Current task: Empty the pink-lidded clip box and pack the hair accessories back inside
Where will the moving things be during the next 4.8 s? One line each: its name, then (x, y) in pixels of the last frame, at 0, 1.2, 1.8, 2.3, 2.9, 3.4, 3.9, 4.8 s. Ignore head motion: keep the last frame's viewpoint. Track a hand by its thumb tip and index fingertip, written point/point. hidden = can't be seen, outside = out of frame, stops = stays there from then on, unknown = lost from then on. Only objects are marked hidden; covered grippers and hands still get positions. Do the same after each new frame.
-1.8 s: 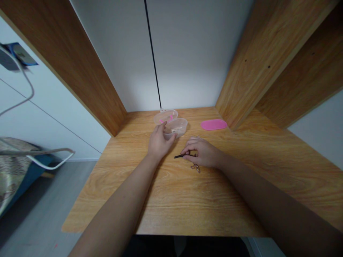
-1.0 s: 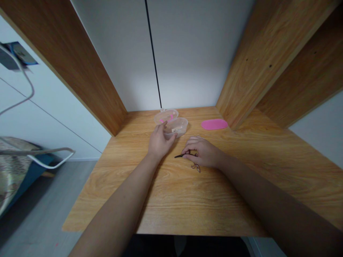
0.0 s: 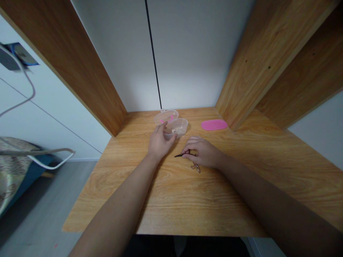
clear plastic box with hinged lid: (173, 124) (177, 126) (179, 127) (181, 128) (184, 132) stops
black hair clips: (183, 154) (183, 147) (184, 145) (185, 140) (188, 134) (188, 133) (188, 134) (189, 143)
left hand: (175, 135)/(168, 123) (178, 137)/(172, 123) (179, 138)/(174, 124) (180, 140)/(175, 125) (183, 144)/(181, 128) stops
right hand: (183, 156)/(182, 156) (185, 149)/(183, 148) (185, 146)/(183, 145) (187, 141)/(184, 140) (191, 136)/(188, 134) (191, 134)/(191, 133) stops

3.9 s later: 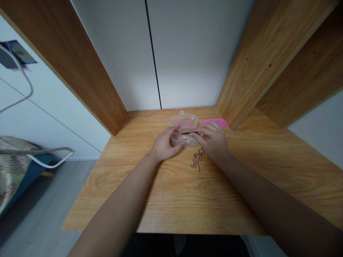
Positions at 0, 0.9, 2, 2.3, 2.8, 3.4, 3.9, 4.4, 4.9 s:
black hair clips: (188, 133) (189, 142) (188, 137) stops
gold ornamental hair clip: (196, 163) (196, 163) (194, 164) (194, 166) (187, 156) (185, 157) stops
gold ornamental hair clip: (201, 153) (201, 153) (201, 153) (201, 153) (201, 153) (201, 153) (199, 156) (186, 155) (185, 156)
left hand: (184, 144)/(182, 127) (184, 144)/(182, 127) (181, 138)/(176, 125) stops
right hand: (191, 133)/(191, 133) (193, 132)/(191, 133) (195, 140)/(189, 149) (189, 145)/(185, 155) (189, 141)/(185, 147) (201, 126)/(196, 136) (199, 127)/(197, 141) (190, 137)/(189, 147) (187, 156)/(182, 149)

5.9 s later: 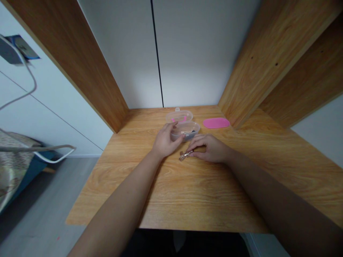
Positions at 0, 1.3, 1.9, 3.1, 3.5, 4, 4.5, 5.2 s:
gold ornamental hair clip: (185, 155) (184, 154) (184, 149) (191, 128) (191, 127) (190, 127) (191, 136) (185, 133)
gold ornamental hair clip: (186, 154) (186, 154) (186, 149) (193, 128) (193, 127) (192, 128) (192, 136) (186, 134)
right hand: (189, 155)/(186, 154) (189, 154)/(183, 154) (189, 150)/(184, 148) (198, 130)/(194, 126) (197, 130)/(194, 126) (197, 130)/(194, 126) (199, 128)/(195, 126) (213, 130)/(208, 121)

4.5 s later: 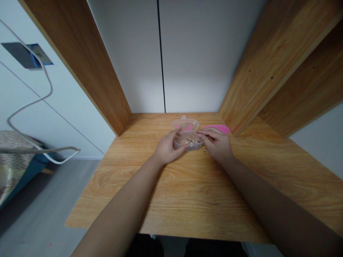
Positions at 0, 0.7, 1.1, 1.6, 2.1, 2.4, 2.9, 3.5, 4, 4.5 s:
pink oval insert: (218, 129) (218, 129) (215, 130) (211, 131) (207, 133) (205, 132) (198, 132) (189, 132) (185, 133) (182, 133)
gold ornamental hair clip: (191, 141) (186, 138) (185, 139) (185, 138) (185, 138) (185, 138) (186, 139) hidden hidden hidden
left hand: (187, 146)/(183, 129) (181, 142)/(178, 128) (181, 138)/(177, 128) (178, 136)/(175, 128) (178, 137)/(176, 128) (178, 137)/(176, 127) (180, 137)/(176, 127) (179, 136)/(179, 129) (179, 136)/(178, 130) (176, 134)/(177, 128)
right hand: (199, 134)/(196, 132) (213, 136)/(209, 127) (208, 138)/(204, 129) (211, 138)/(206, 132) (207, 133)/(203, 132) (205, 132)/(201, 130) (198, 137)/(194, 136) (193, 146)/(182, 140) (197, 138)/(191, 130) (194, 141)/(187, 135)

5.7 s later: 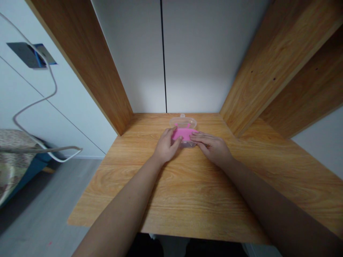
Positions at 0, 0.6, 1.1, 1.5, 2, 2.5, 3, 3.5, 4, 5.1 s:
small dark hair ring: hidden hidden hidden (205, 144) (198, 144) stops
right hand: (198, 142)/(188, 140) (193, 143)/(189, 141) (195, 142)/(190, 138) (207, 140)/(206, 141) (206, 139)/(207, 142) (207, 138)/(204, 138) (207, 138)/(204, 137) (202, 141)/(202, 140) (203, 138)/(203, 140) (205, 138)/(202, 138)

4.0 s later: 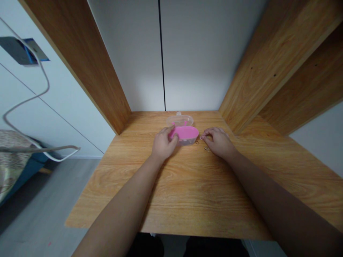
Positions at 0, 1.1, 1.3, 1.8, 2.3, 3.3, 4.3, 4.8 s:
small dark hair ring: (206, 149) (206, 149) (206, 149) (204, 144) (201, 143) (201, 143) stops
right hand: (203, 136)/(203, 138) (204, 136)/(202, 136) (207, 144)/(206, 143) (203, 141)/(202, 143) (203, 141)/(199, 143) (201, 143)/(201, 144) (198, 142)/(197, 142) (199, 144)/(199, 145)

